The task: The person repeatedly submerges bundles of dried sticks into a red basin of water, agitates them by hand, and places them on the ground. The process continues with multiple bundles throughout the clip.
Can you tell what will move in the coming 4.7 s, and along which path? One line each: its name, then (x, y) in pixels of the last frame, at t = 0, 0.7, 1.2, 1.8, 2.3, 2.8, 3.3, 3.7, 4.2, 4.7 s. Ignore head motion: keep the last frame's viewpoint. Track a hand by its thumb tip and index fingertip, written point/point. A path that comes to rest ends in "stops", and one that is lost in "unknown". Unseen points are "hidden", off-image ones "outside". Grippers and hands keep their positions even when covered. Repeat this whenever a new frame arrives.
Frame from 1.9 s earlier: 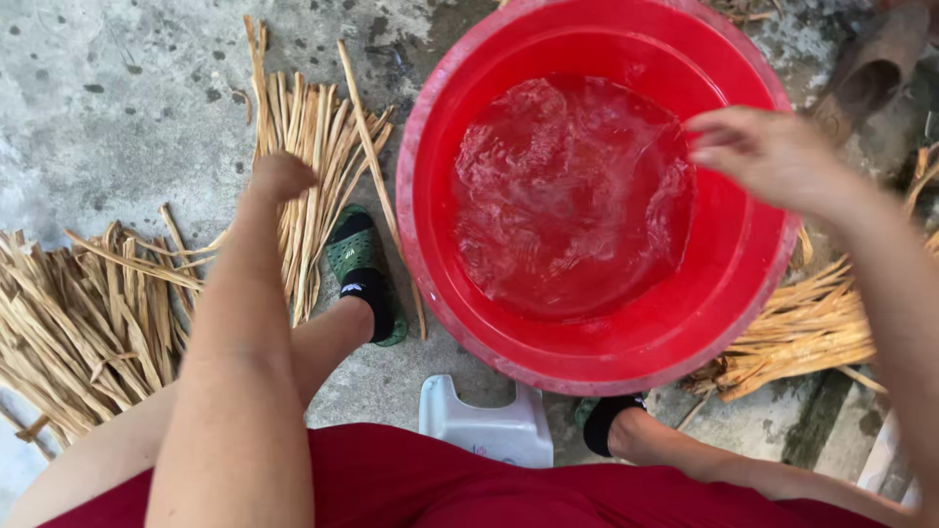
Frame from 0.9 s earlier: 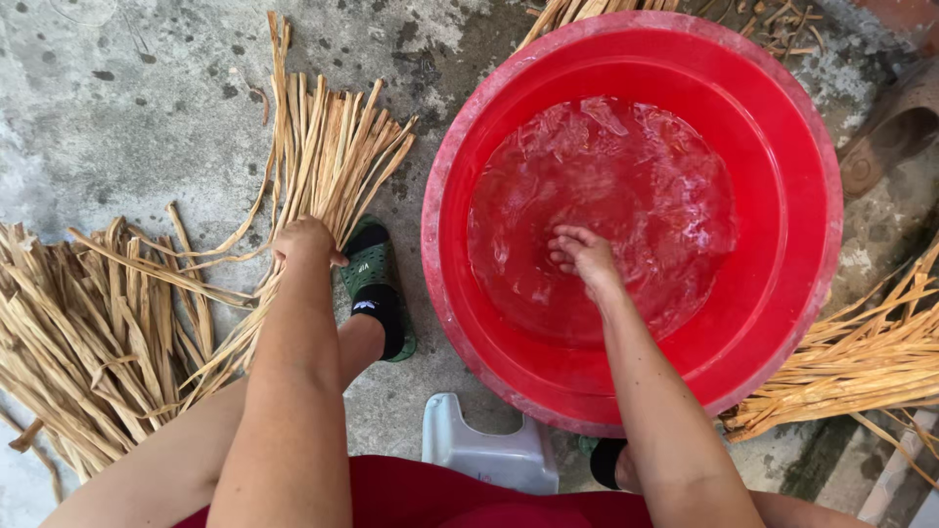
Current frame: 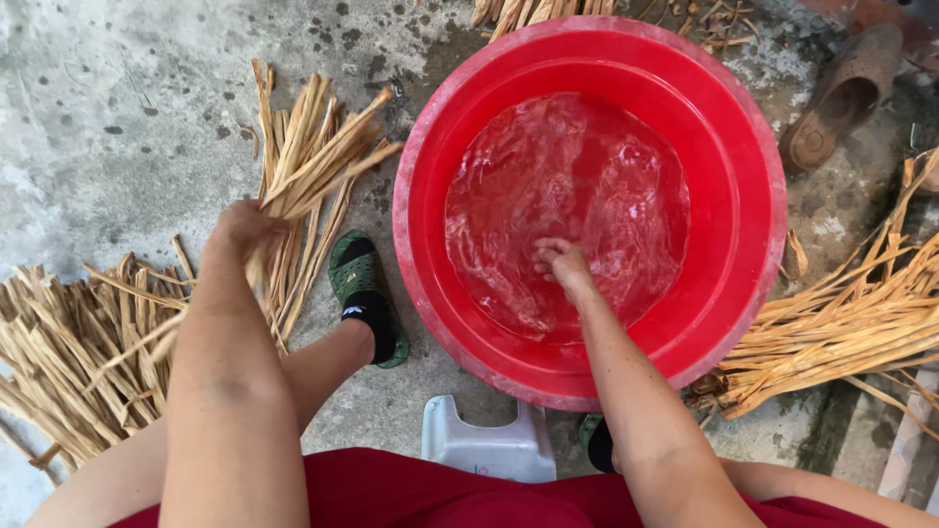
bundle of dried sticks: (271, 210) (215, 126) (606, 184) (560, 277) (595, 309) (580, 301) (579, 289) (582, 280) (599, 295) (758, 169)
left hand: (282, 226)/(267, 221) (241, 28)/outside (607, 191)/(621, 185) (577, 242)/(554, 244) (564, 208)/(589, 216) (581, 232)/(575, 232) (571, 204)/(585, 210) (611, 211)/(589, 207) (620, 305)/(605, 264) (598, 183)/(602, 153)
right hand: (543, 249)/(537, 244) (554, 228)/(549, 219) (754, 193)/(751, 168) (599, 249)/(598, 249) (594, 218)/(597, 222) (598, 233)/(594, 237) (570, 183)/(577, 180) (595, 214)/(566, 217) (598, 234)/(605, 229) (897, 130)/(885, 141)

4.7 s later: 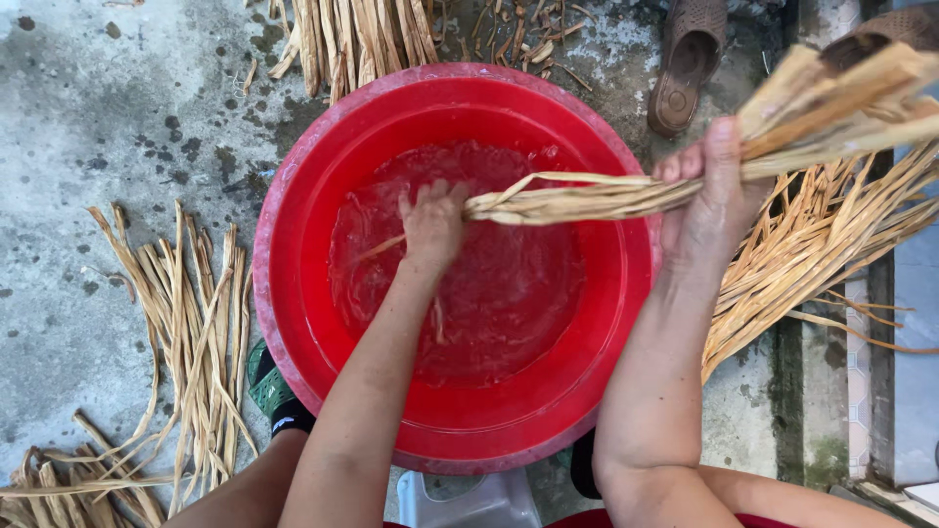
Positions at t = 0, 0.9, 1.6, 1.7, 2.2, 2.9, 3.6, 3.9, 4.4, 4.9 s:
bundle of dried sticks: (587, 201) (459, 303) (487, 306) (461, 304) (492, 302) (471, 297) (428, 291) (488, 320) (478, 293) (455, 323)
left hand: (468, 214)/(462, 182) (437, 236)/(472, 252) (438, 230)/(467, 243) (426, 226)/(449, 228) (434, 244)/(443, 240) (468, 236)/(468, 216) (427, 230)/(443, 232) (443, 243)/(426, 259) (494, 288)/(474, 229) (451, 323)/(447, 290)
right hand: (710, 122)/(706, 130) (450, 267)/(461, 247) (494, 228)/(499, 222) (445, 245)/(455, 231) (529, 214)/(548, 213) (473, 220)/(476, 230) (412, 255)/(437, 228) (512, 234)/(512, 235) (510, 206)/(511, 201) (497, 253)/(501, 251)

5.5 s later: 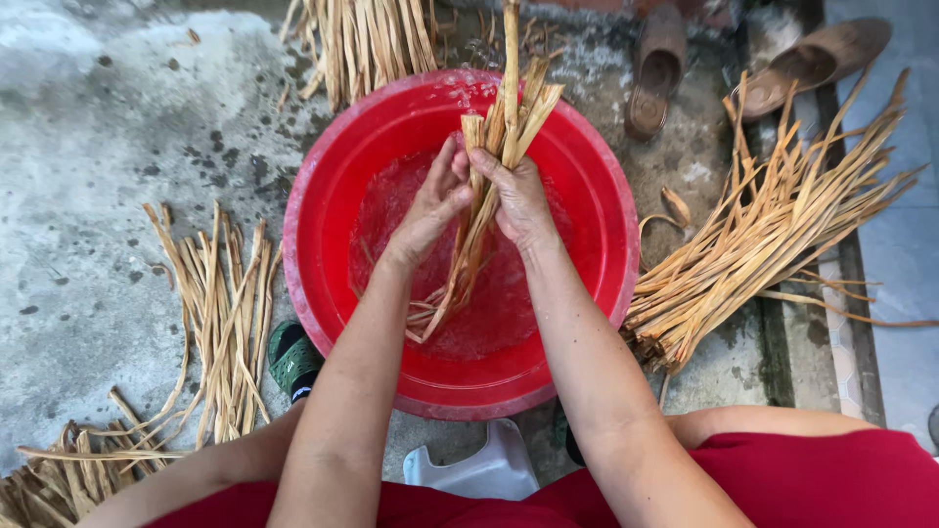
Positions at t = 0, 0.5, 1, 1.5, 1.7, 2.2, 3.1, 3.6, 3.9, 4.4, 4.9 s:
bundle of dried sticks: (469, 242) (463, 260) (489, 282) (481, 289) (484, 295) (474, 317) (564, 163) (467, 223) (456, 216) (567, 162) (430, 232)
left hand: (477, 195)/(454, 140) (505, 258)/(504, 246) (551, 281)/(548, 256) (544, 298)/(544, 267) (544, 290)/(538, 270) (524, 289)/(528, 264) (404, 257)/(371, 215) (478, 310)/(495, 275) (484, 300)/(480, 259) (448, 191)/(444, 176) (453, 303)/(462, 253)
right hand: (476, 154)/(471, 147) (539, 162)/(587, 33) (615, 160)/(628, 82) (600, 198)/(568, 100) (527, 236)/(499, 182) (625, 157)/(591, 96) (792, 112)/(772, 118) (520, 280)/(513, 285) (526, 266)/(529, 265) (789, 144)/(742, 165) (510, 258)/(517, 257)

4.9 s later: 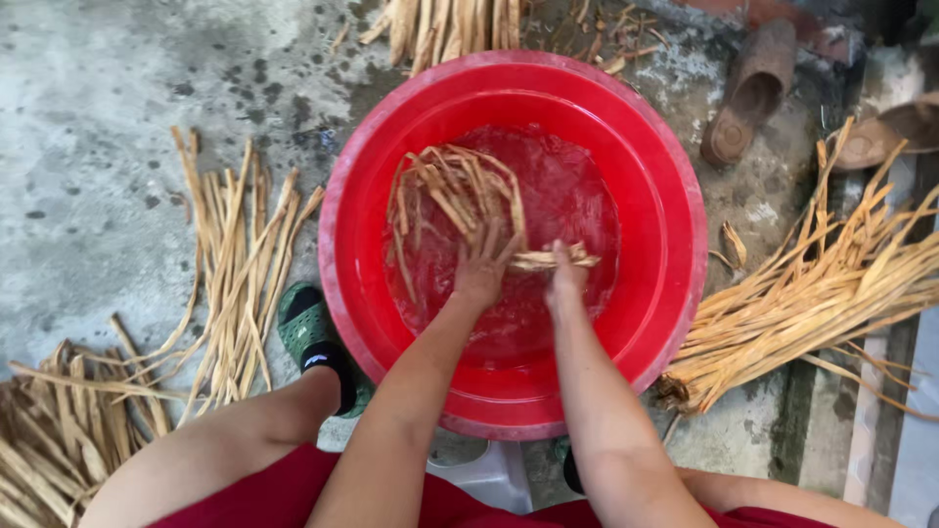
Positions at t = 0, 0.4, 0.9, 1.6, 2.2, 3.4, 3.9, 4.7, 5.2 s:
bundle of dried sticks: (481, 198) (486, 209) (683, 153) (858, 342) (858, 342) hidden hidden hidden hidden
bundle of dried sticks: (238, 276) (238, 276) (238, 276) (238, 276) (238, 276) (238, 276) (260, 287) (379, 152) (510, 310)
left hand: (496, 276)/(518, 229) (529, 269)/(522, 252) (657, 203)/(664, 179) (523, 232)/(515, 204) (501, 248)/(496, 229) (255, 310)/(173, 286) (286, 302)/(248, 292) (394, 115)/(406, 73) (522, 320)/(514, 311)
right hand: (558, 244)/(564, 244) (569, 223)/(576, 220) (812, 150)/(816, 142) (854, 387)/(859, 380) (712, 378)/(711, 369) (550, 297)/(532, 270) (490, 286)/(482, 269) (539, 236)/(534, 207) (571, 265)/(566, 267)

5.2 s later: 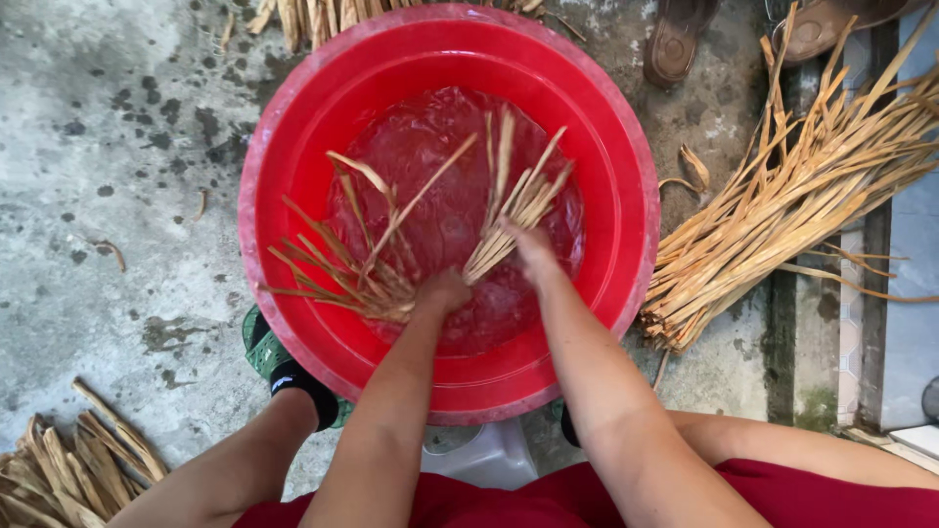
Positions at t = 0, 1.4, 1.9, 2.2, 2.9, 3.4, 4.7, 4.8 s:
bundle of dried sticks: (433, 290) (450, 273) (456, 278) (467, 279) (469, 285) (446, 278) (449, 310) (457, 302)
left hand: (468, 287)/(460, 278) (506, 246)/(504, 209) (511, 265)/(512, 211) (509, 271)/(514, 207) (511, 283)/(518, 232) (472, 229)/(461, 200) (444, 210)/(464, 202) (428, 218)/(453, 207)
right hand: (505, 218)/(505, 219) (555, 96)/(558, 68) (575, 86)/(547, 88) (523, 126)/(502, 127) (533, 101)/(514, 75) (526, 147)/(515, 145) (446, 201)/(468, 178) (418, 217)/(446, 194)

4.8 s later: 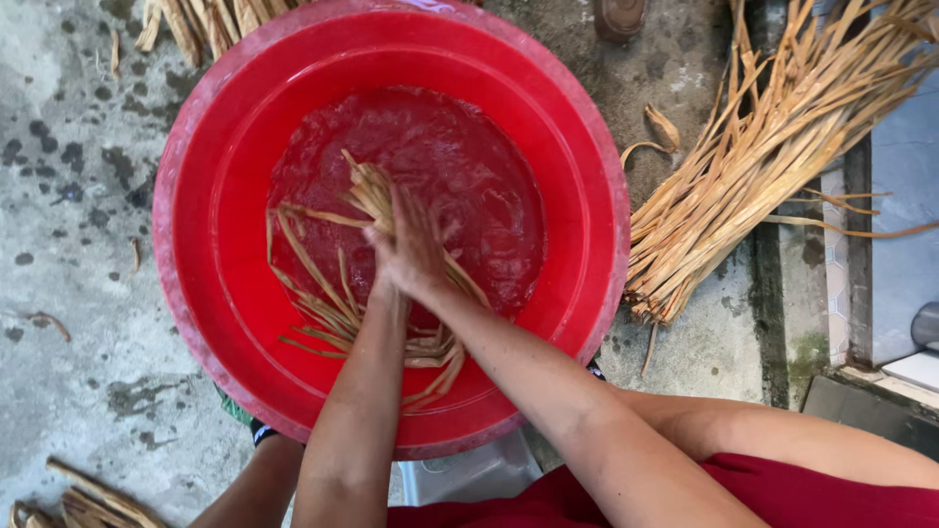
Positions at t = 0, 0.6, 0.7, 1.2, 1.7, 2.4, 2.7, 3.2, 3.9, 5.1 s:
bundle of dried sticks: (433, 308) (428, 324) (445, 318) (437, 302) (566, 66) (416, 162) (355, 193) (404, 238) (431, 239) (389, 270)
left hand: (386, 222)/(413, 201) (441, 241)/(422, 232) (489, 259)/(466, 230) (487, 266)/(472, 220) (346, 235)/(319, 196) (428, 243)/(437, 261) (304, 165)/(360, 147) (388, 220)/(387, 226) (414, 214)/(429, 222) (369, 239)/(361, 228)
right hand: (373, 225)/(400, 191) (384, 234)/(428, 184) (446, 213)/(456, 190) (463, 144)/(469, 141) outside (470, 207)/(474, 200) (365, 275)/(362, 263) (493, 181)/(495, 185) (431, 187)/(441, 184) (467, 193)/(461, 188)

